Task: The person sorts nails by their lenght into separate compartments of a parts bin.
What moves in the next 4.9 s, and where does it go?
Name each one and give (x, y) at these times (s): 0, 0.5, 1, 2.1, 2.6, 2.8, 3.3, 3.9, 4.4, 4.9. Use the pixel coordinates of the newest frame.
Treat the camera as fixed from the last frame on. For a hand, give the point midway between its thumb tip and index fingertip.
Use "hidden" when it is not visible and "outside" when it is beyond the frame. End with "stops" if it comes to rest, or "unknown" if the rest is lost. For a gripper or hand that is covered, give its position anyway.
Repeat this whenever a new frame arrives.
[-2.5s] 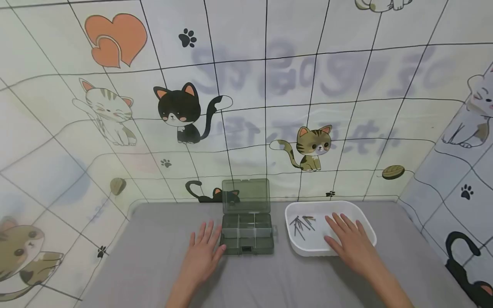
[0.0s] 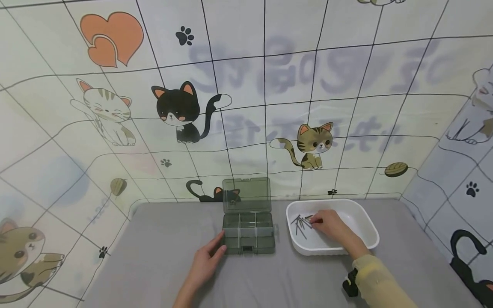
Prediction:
long steel nail: (308, 219) (308, 219) (308, 219) (308, 216) (307, 216) (306, 214) (304, 211) (284, 216) (267, 225) (266, 228)
right hand: (315, 226) (315, 224) (312, 223) (313, 220) (313, 220) (313, 218) (311, 214) (292, 221) (274, 228) (271, 231)

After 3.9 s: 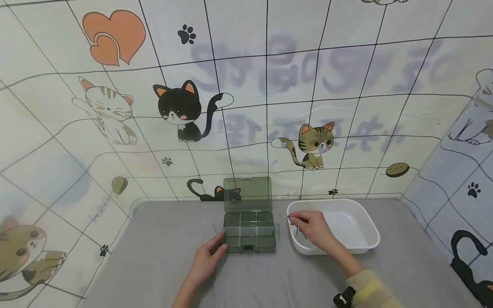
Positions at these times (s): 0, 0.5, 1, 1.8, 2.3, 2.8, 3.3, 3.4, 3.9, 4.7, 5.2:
long steel nail: (285, 216) (268, 225) (267, 227) (262, 242) stops
right hand: (292, 220) (275, 228) (272, 230) (294, 220) (303, 217) (308, 218) (310, 223) stops

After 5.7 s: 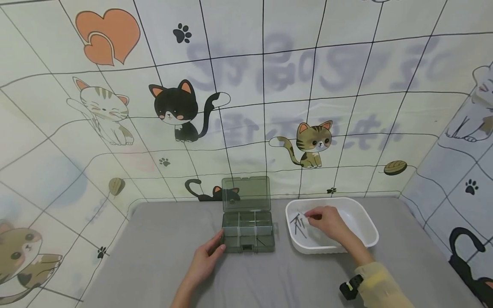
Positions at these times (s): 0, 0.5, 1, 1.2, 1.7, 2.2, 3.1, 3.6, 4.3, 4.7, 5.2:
long steel nail: (302, 213) (296, 213) (283, 218) (277, 220) (268, 224) (265, 229) (263, 240) stops
right hand: (310, 219) (305, 219) (293, 223) (287, 226) (279, 231) (273, 233) (286, 225) (298, 222) (300, 227) stops

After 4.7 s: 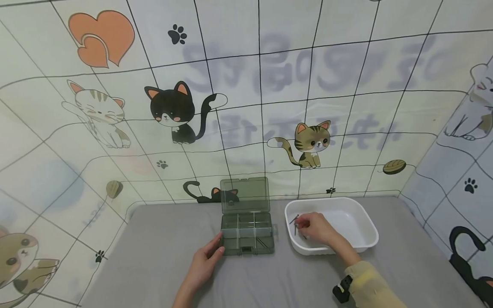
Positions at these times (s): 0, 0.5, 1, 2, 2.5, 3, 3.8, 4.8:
long steel nail: hidden hidden (297, 225) (294, 219) (287, 217) (273, 221) (254, 227) (262, 243)
right hand: (301, 229) (300, 228) (300, 229) (299, 222) (294, 221) (282, 225) (262, 230) (274, 227)

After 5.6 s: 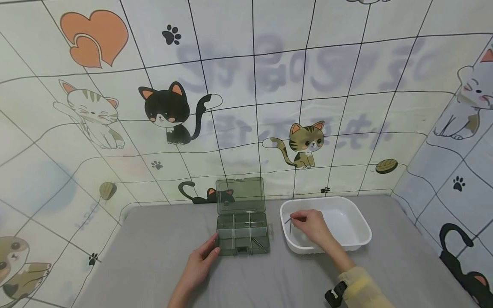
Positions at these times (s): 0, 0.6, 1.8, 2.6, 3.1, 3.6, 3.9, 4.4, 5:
steel nail: (290, 228) (290, 228) hidden hidden hidden hidden hidden (293, 223) (292, 216)

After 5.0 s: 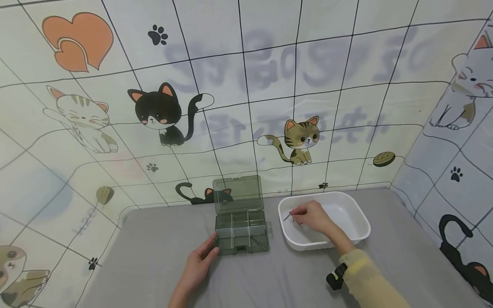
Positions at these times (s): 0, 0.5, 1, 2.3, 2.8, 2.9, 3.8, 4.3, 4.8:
steel nail: (290, 214) (274, 211) (257, 221) (256, 239) stops
right hand: (296, 217) (280, 215) (264, 224) (272, 216) (286, 206) (287, 206) (290, 212) (294, 213) (289, 214)

